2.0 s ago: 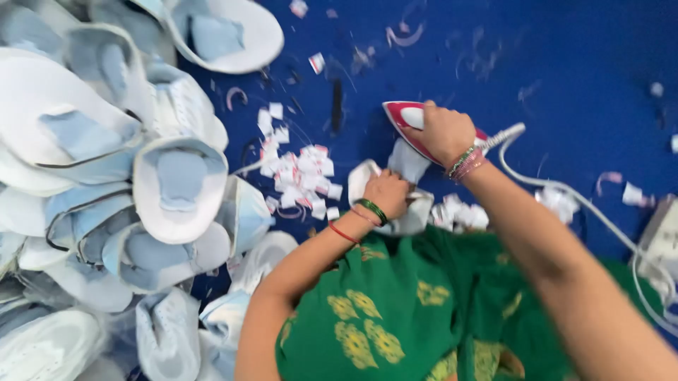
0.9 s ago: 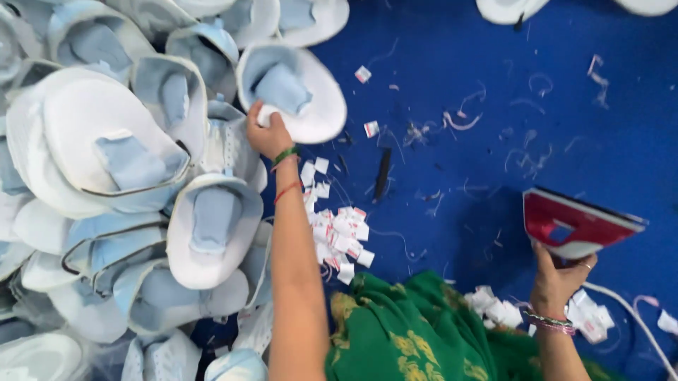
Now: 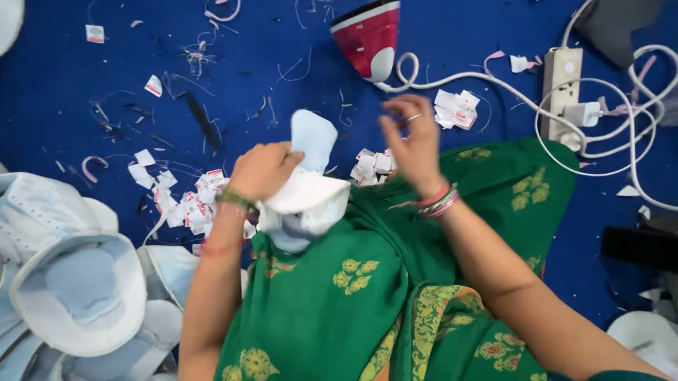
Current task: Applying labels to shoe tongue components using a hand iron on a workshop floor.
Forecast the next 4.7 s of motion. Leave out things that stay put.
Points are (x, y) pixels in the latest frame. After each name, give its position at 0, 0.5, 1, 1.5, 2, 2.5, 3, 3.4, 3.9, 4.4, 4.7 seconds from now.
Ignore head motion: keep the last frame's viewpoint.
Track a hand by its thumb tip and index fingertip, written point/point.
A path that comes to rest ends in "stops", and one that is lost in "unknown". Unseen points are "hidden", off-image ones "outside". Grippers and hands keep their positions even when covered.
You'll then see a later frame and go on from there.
red and white hand iron: (368, 40) (368, 40) (368, 40) (368, 40) (368, 40) (313, 89) (307, 63) (301, 101) (294, 68) (320, 19) (360, 6)
white and blue shoe upper: (305, 190) (307, 183) (283, 173) (273, 181) (277, 175) (279, 180) (276, 171) (276, 177) (279, 174) outside hidden
small white and red label: hidden hidden (318, 128) (293, 116) (287, 119) (286, 120) (281, 117) (281, 117) (281, 117) hidden hidden
left hand: (296, 148)/(285, 156) (304, 143)/(298, 130) (337, 165)/(306, 140) (313, 151)/(293, 121) (314, 150)/(293, 120) (321, 154)/(296, 122) (332, 170)/(310, 143) (328, 172)/(309, 143) (325, 172)/(307, 141) (197, 5)/outside (332, 325)/(345, 303)
right hand: (388, 117)/(393, 103) (449, 105)/(452, 99) (334, 126)/(333, 121) (305, 114)/(307, 112) (363, 96)/(385, 80) (299, 104)/(315, 63) (280, 103)/(296, 63) (282, 115)/(298, 87) (269, 106)/(278, 66) (316, 29)/(333, 4) (359, 21)/outside

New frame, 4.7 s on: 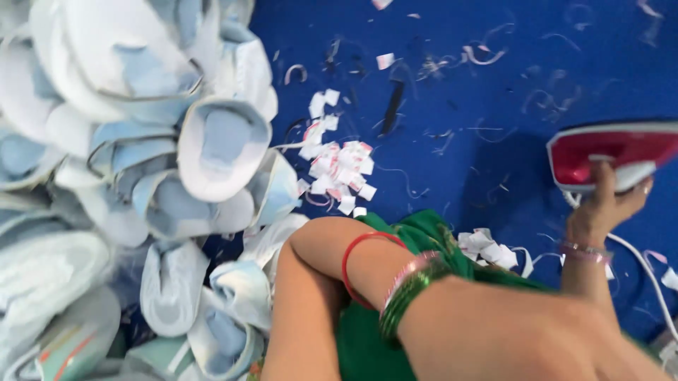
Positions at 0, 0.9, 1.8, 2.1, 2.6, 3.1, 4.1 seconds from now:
red and white hand iron: (609, 157) (612, 194) stops
white and blue shoe upper: (222, 148) (243, 148) (468, 230) (461, 228) (446, 218) (447, 212) (442, 216)
small white and red label: hidden hidden hidden hidden hidden (498, 221) (487, 186)
left hand: outside (213, 160)/(174, 130) (473, 220)/(442, 219) (458, 206)/(442, 201) (469, 224)/(465, 196) (473, 230)/(464, 199) (466, 213)/(476, 181)
right hand: (597, 165)/(623, 159) (514, 239)/(536, 232) (540, 232)/(558, 212) (450, 261)/(455, 248) (504, 251)/(509, 243) (502, 223)/(501, 218) (483, 256)/(488, 241)

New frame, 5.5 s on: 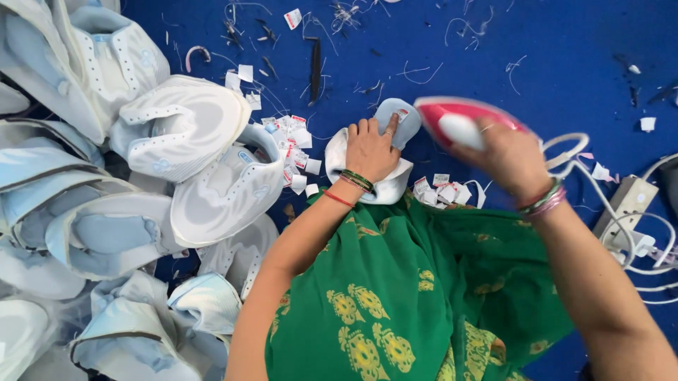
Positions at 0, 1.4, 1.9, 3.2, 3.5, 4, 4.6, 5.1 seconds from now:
red and white hand iron: (466, 125) (451, 98) (414, 121) (481, 50) (551, 35) (536, 77) (547, 107) (547, 107)
white and blue shoe upper: (371, 157) (372, 151) (368, 154) (388, 106) hidden hidden hidden hidden
white and blue shoe upper: (180, 129) (180, 129) (180, 129) (180, 129) (180, 129) (149, 133) (448, 58) (431, 87)
left hand: (394, 147)/(396, 112) (404, 178)/(392, 137) (403, 180)/(392, 138) (403, 62)/(395, 38) outside (189, 111)/(167, 90) (373, 116)/(343, 87) (422, 109)/(400, 92)
right hand: (461, 140)/(479, 117) (414, 105)/(436, 73) (404, 128)/(409, 96) (476, 60)/(500, 48) (537, 64)/(560, 45) (512, 111)/(543, 90) (455, 80)/(435, 59) (466, 100)/(450, 85)

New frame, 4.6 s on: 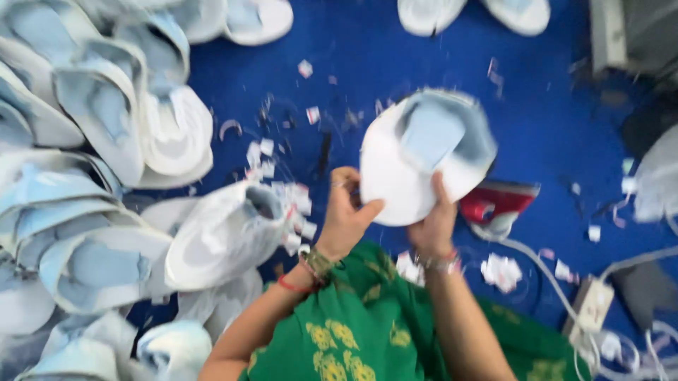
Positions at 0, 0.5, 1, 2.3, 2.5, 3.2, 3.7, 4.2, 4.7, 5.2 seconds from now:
red and white hand iron: (498, 204) (498, 204) (498, 204) (498, 204) (498, 204) (498, 204) (430, 194) (430, 189) (408, 196) (423, 167)
white and blue shoe upper: (426, 157) (410, 174) (372, 214) (379, 237) (378, 238) (384, 236) (386, 239) (380, 238) (380, 242) (380, 236)
left hand: (367, 191)/(346, 166) (405, 189)/(389, 175) (363, 185)/(363, 182) (396, 189)/(397, 188) (394, 193)/(394, 191) (370, 223)/(388, 198) (373, 224)/(390, 200) (414, 258)/(393, 221) (413, 269)/(396, 224) (412, 262)/(394, 220)
right hand: (432, 174)/(417, 157) (440, 190)/(428, 178) (382, 245)/(375, 219) (397, 228)/(403, 204) (399, 227)/(398, 198) (459, 241)/(484, 239) (420, 192)/(448, 175) (405, 188)/(423, 166) (390, 195)/(405, 177) (390, 177)/(406, 151)

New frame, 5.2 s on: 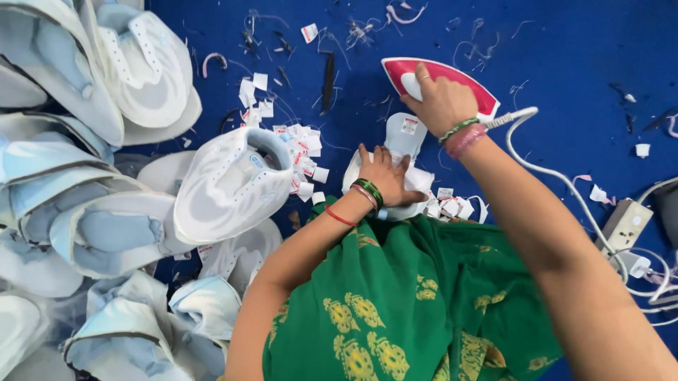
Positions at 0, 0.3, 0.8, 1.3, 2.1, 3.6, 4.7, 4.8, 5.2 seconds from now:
red and white hand iron: (440, 90) (416, 113) (515, 78) (541, 116) (549, 125) stops
white and blue shoe upper: (390, 175) (387, 170) outside hidden hidden hidden hidden hidden hidden
white and blue shoe upper: (234, 184) (234, 184) (234, 184) (219, 181) (314, 96) (380, 125) (389, 165) (394, 165) (395, 170)
small white and red label: hidden hidden hidden hidden hidden hidden (393, 119) (414, 114) (412, 113)
left hand: (426, 200)/(404, 155) (425, 195)/(405, 149) outside (299, 154)/(269, 116) (260, 88)/(252, 69) (312, 124)/(307, 115) (384, 118)/(387, 114) (405, 113)/(407, 108) (406, 114)/(404, 105)
right hand: (399, 106)/(418, 72) (394, 114)/(416, 93) (514, 76)/(536, 70) (533, 128)/(567, 120) (399, 158)/(378, 134) (385, 158)/(365, 135) (392, 159)/(404, 132) (395, 157)/(410, 128) (391, 159)/(415, 118)

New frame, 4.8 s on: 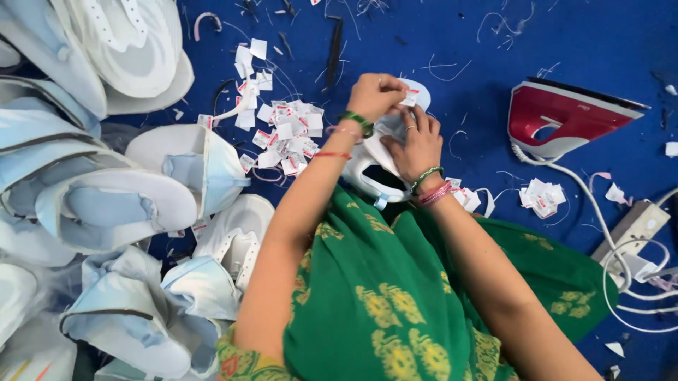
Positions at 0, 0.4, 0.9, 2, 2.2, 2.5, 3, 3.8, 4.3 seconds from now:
red and white hand iron: (567, 120) (567, 120) (567, 120) (450, 91) (455, 76) (421, 104) (427, 83) (443, 92) (604, 47)
white and blue shoe upper: (383, 150) (386, 152) (391, 152) (377, 156) (373, 148) (374, 153) (369, 152) (376, 182) hidden
small white and red label: (410, 95) (408, 94) (409, 95) (405, 88) (404, 87) hidden hidden (396, 94) hidden
left hand: (400, 92)/(402, 88) (400, 94)/(399, 83) (384, 122)/(399, 100) (395, 121)/(400, 101) (414, 152)/(391, 126) (420, 170)/(392, 127) (415, 170)/(388, 127) (384, 154)/(375, 135) outside
right hand: (385, 142)/(404, 111) (381, 143)/(410, 99) (398, 139)/(416, 107) (414, 96)/(429, 59) (421, 79)/(445, 43) (401, 98)/(417, 65) (401, 85)/(413, 50) (430, 71)/(453, 48) (602, 55)/(615, 49)

